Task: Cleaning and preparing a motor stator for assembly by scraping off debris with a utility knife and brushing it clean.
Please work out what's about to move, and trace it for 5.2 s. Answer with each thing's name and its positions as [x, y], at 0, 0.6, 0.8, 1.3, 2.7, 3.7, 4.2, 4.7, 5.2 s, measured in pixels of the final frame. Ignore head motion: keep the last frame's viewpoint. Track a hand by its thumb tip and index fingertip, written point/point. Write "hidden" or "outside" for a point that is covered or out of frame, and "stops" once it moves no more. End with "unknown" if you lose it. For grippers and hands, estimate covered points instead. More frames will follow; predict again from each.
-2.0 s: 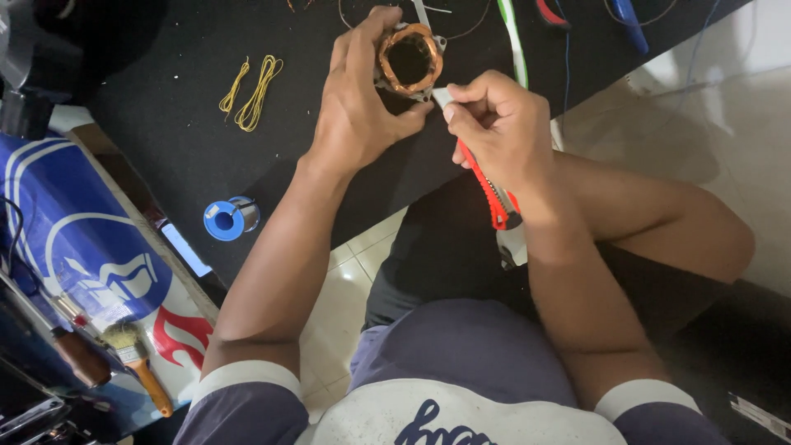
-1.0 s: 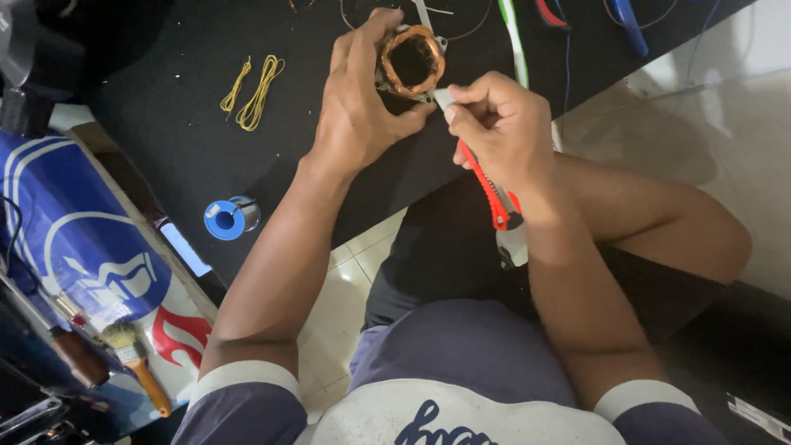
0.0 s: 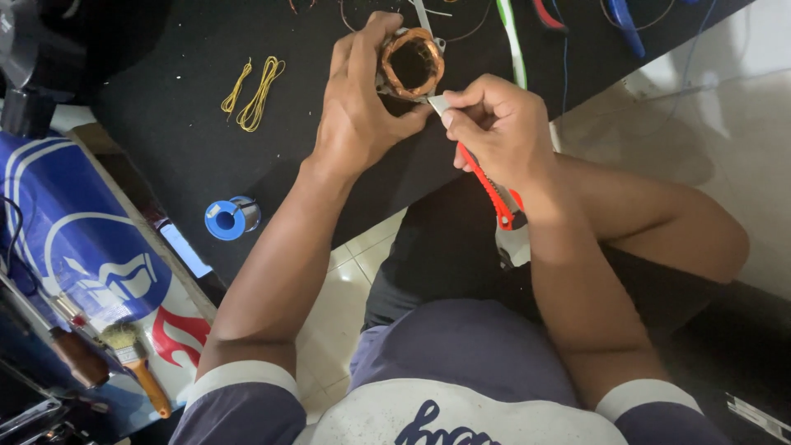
small copper-wound motor stator: [412, 64] [411, 66] [414, 64] [397, 55] [404, 47] [405, 58] [409, 64] [412, 63] [416, 58]
red utility knife: [486, 179] [483, 178] [485, 177] [495, 176] outside stops
white and green toothbrush: [513, 38] [513, 38] [513, 38] [513, 38] outside [486, 52] [464, 82] [477, 54] [478, 69]
left hand: [421, 108]/[395, 21] [419, 109]/[393, 23] [421, 109]/[396, 22] [417, 104]/[380, 3] [420, 106]/outside [419, 116]/[403, 25] [419, 118]/[406, 29] [420, 118]/[412, 27] [421, 114]/[419, 26]
right hand: [449, 118]/[451, 110] [449, 117]/[452, 110] [451, 116]/[453, 110] [476, 117]/[476, 102] [488, 48]/[496, 13] [512, 62]/[505, 49] [495, 74]/[493, 61] [498, 55]/[503, 42] [501, 66]/[504, 50]

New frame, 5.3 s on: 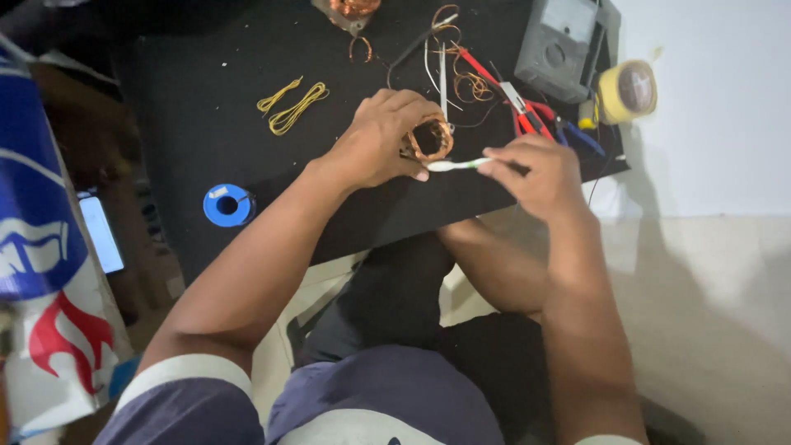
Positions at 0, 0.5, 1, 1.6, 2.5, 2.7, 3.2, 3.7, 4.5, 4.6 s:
white and green toothbrush: [478, 163] [487, 162] [479, 175] [460, 182] [486, 180] [521, 181] [484, 191] [473, 185] [524, 176] [508, 178]
left hand: [420, 183]/[439, 117] [421, 182]/[437, 115] [416, 182]/[436, 116] [412, 181]/[429, 111] [416, 179]/[436, 112] [415, 180]/[437, 113] [405, 167]/[438, 93] [409, 168]/[429, 87] [406, 174]/[443, 93] [410, 185]/[445, 92]
right hand: [486, 167]/[489, 157] [488, 165]/[492, 157] [480, 181]/[487, 167] [462, 191]/[473, 183] [494, 188]/[505, 180] [520, 190]/[532, 183] [487, 198]/[499, 192] [470, 194]/[480, 184] [514, 185]/[525, 183] [506, 189]/[515, 181]

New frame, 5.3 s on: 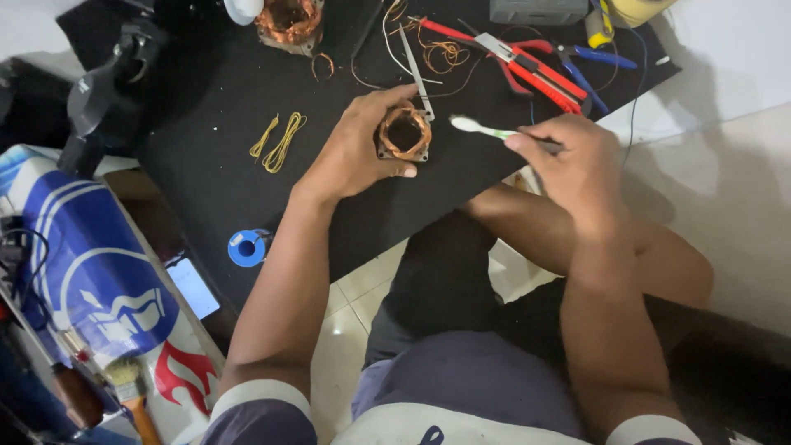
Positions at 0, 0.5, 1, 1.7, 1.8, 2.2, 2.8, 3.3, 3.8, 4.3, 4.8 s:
small copper-wound motor stator: [404, 133] [405, 135] [408, 137] [405, 135] [402, 141] [404, 136] [404, 139] [400, 139] [397, 118] [387, 121] [374, 101]
white and green toothbrush: [504, 135] [512, 147] [495, 153] [457, 163] [501, 142] [485, 151] [481, 164] [471, 157] [492, 128] [465, 130] [478, 108]
left hand: [403, 180]/[412, 90] [414, 181]/[417, 91] [434, 175]/[413, 82] [399, 179]/[420, 94] [407, 179]/[419, 95] [403, 181]/[403, 83] [399, 183]/[412, 92] [422, 195]/[411, 94] [418, 159]/[389, 76] [409, 163]/[389, 82] [378, 122]/[360, 50]
right hand: [507, 145]/[519, 136] [515, 153]/[525, 149] [501, 160]/[510, 148] [468, 171]/[479, 156] [501, 154]/[518, 149] [489, 163]/[499, 149] [492, 167]/[501, 155] [476, 159]/[489, 155] [488, 136]/[507, 144] [470, 140]/[475, 148] [483, 120]/[473, 125]

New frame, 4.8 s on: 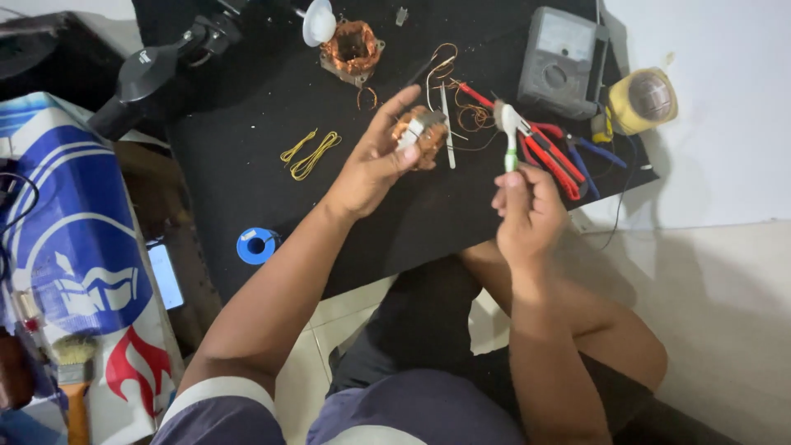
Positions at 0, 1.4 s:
small copper-wound motor stator: [420, 136] [382, 104]
white and green toothbrush: [510, 161] [516, 143]
left hand: [423, 154]/[416, 90] [357, 112]/[363, 82]
right hand: [514, 172]/[503, 175] [509, 169]/[518, 149]

